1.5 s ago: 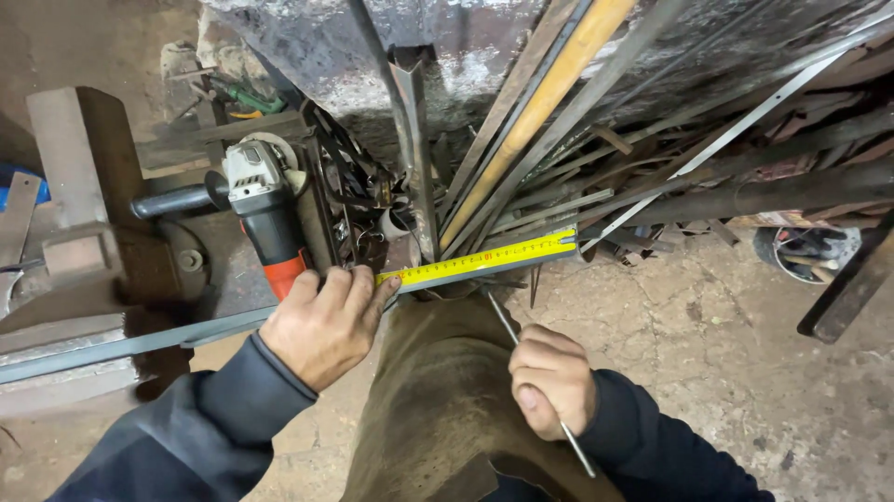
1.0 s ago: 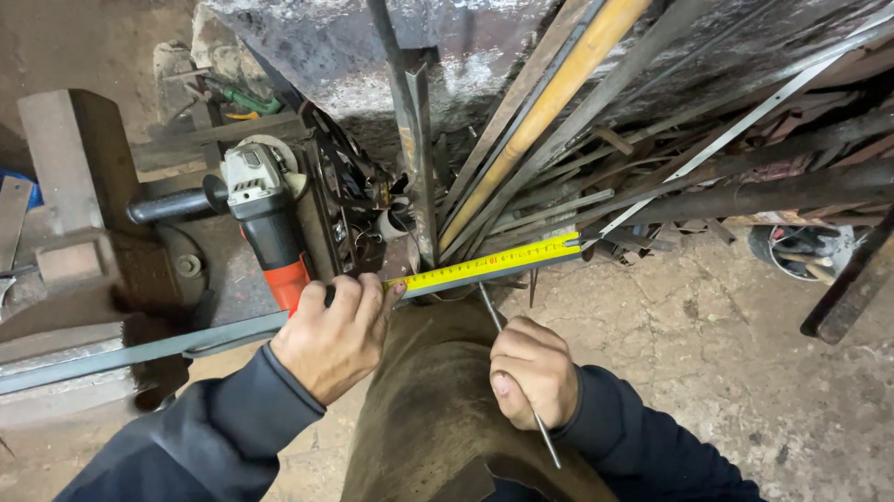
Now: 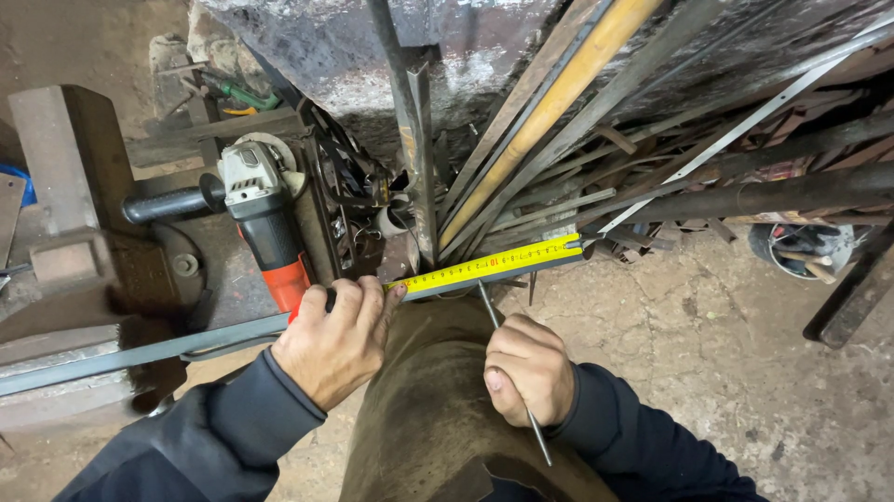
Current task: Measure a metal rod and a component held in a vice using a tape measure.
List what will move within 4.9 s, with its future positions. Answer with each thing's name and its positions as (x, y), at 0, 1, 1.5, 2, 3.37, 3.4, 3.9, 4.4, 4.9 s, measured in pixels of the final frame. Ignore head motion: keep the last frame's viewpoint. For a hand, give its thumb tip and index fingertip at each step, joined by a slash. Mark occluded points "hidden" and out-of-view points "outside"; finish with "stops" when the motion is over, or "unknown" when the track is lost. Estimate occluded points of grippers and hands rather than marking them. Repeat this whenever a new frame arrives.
red tape measure with yellow blade: (458, 272) (452, 272) (453, 271) (452, 272) (453, 273) (452, 273) (451, 271) (438, 270) (429, 271)
thin metal scriber rod: (514, 374) (509, 367) (524, 377) (526, 367) (540, 369) (539, 369) (533, 381) (516, 398) (515, 409)
left hand: (370, 321)/(391, 276) (374, 320)/(387, 274) (369, 323)/(385, 272) (367, 327)/(371, 281) (369, 324)/(385, 274) (368, 324)/(384, 274) (375, 322)/(391, 271) (353, 318)/(376, 271) (318, 329)/(345, 278)
right hand: (491, 370)/(499, 377) (484, 356)/(494, 370) (504, 373)/(511, 388) (507, 360)/(514, 372) (513, 350)/(531, 368) (513, 350)/(532, 369) (505, 361)/(523, 378) (488, 372)/(508, 392) (485, 386)/(497, 398)

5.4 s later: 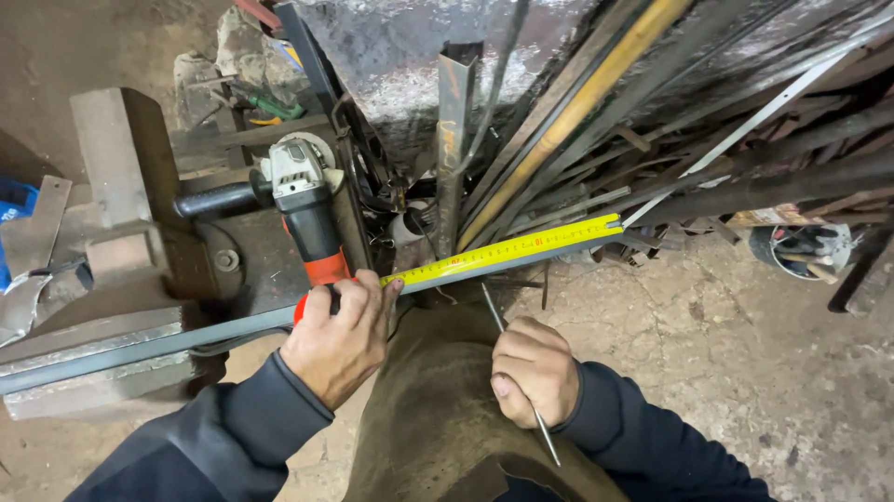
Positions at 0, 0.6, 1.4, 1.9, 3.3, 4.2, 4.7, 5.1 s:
thin metal scriber rod: (521, 375) (508, 365) (507, 363) (508, 363) (508, 361) stops
right hand: (499, 377)/(505, 380) (485, 365)/(494, 369) (484, 363)/(493, 367) (487, 369)/(495, 370) (489, 362)/(495, 368) (487, 361)/(496, 366) (485, 356)/(497, 365) (487, 352)/(495, 360)

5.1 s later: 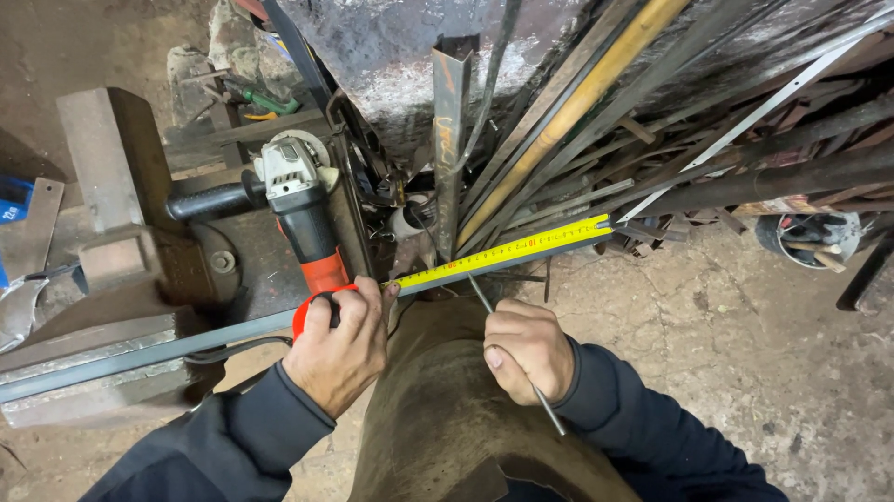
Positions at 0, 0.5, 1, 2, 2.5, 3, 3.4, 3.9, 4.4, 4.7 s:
red tape measure with yellow blade: (455, 266) (459, 266) (458, 265) (461, 265) (458, 261) (428, 268) (411, 268) (421, 271) stops
thin metal scriber rod: (517, 356) (520, 372) (509, 362) (511, 379) (551, 392) (493, 445) (470, 458) (497, 407) (475, 389) (463, 383)
left hand: (364, 320)/(383, 273) (365, 325)/(381, 275) (367, 323)/(382, 275) (369, 328)/(383, 276) (350, 326)/(367, 272) (274, 337)/(301, 293) (269, 340)/(299, 291) (276, 345)/(302, 298) (280, 353)/(304, 301) (281, 354)/(303, 303)
right hand: (491, 352)/(499, 360) (500, 377)/(511, 381) (486, 361)/(493, 365) (486, 365)/(500, 377) (521, 378)/(539, 389) (456, 414)/(479, 429) (438, 424)/(455, 438) (476, 397)/(484, 404) (453, 396)/(462, 397) (442, 392)/(453, 389)

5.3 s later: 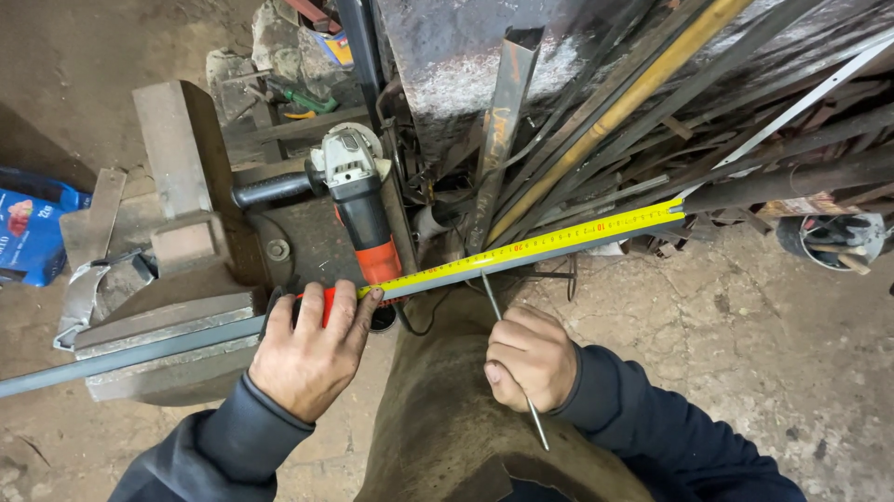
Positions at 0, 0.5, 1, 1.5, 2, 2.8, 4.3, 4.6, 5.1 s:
thin metal scriber rod: (514, 360) (511, 360) (510, 361) (509, 361) (509, 361) (510, 367) (528, 355) (532, 354) (539, 372)
right hand: (492, 366)/(500, 364) (490, 361)/(497, 361) (485, 360)/(496, 364) (483, 359)/(494, 362) (481, 359)/(493, 364) (487, 363)/(499, 372) (505, 355)/(517, 363) (503, 350)/(516, 359) (513, 353)/(536, 365)

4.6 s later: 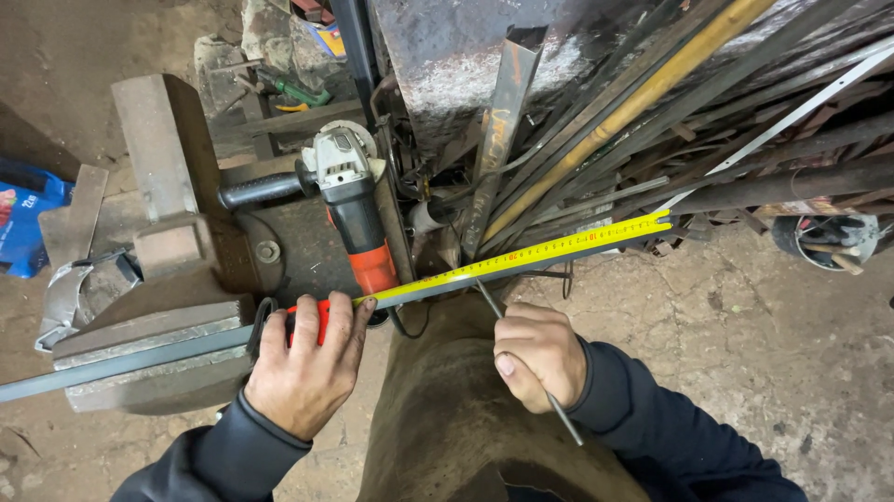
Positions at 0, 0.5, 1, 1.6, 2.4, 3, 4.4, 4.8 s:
red tape measure with yellow blade: (469, 272) (477, 267) (484, 272) (472, 277) (437, 284) (384, 300) (375, 298) (360, 300)
thin metal scriber rod: (531, 364) (537, 380) (539, 364) (409, 318) (319, 331) (309, 338) (337, 327) (334, 344)
left hand: (345, 341)/(361, 293) (341, 340)/(361, 291) (340, 337)/(360, 304) (312, 341)/(380, 318) (303, 344)/(318, 315) (295, 349)/(305, 320) (327, 340)/(330, 309) (349, 389)/(327, 320)
right hand: (502, 360)/(515, 369) (511, 361)/(535, 373) (510, 366)/(516, 361) (417, 351)/(432, 364) (517, 259)/(498, 244) (464, 286)/(435, 291) (453, 287)/(408, 305) (449, 282)/(402, 303)

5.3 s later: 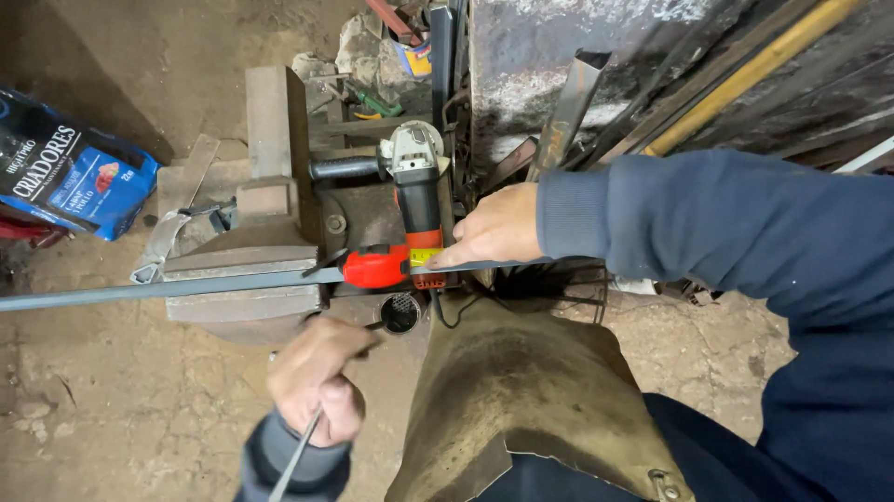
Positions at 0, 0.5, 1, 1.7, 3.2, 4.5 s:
thin metal scriber rod: (303, 443) (410, 348) (441, 306) (385, 396) (426, 348) (432, 352)
left hand: (353, 359)/(366, 340) (457, 313)/(456, 297) (450, 344)/(444, 335) (399, 371)/(439, 399) (461, 297)/(450, 293) (463, 299)/(456, 287)

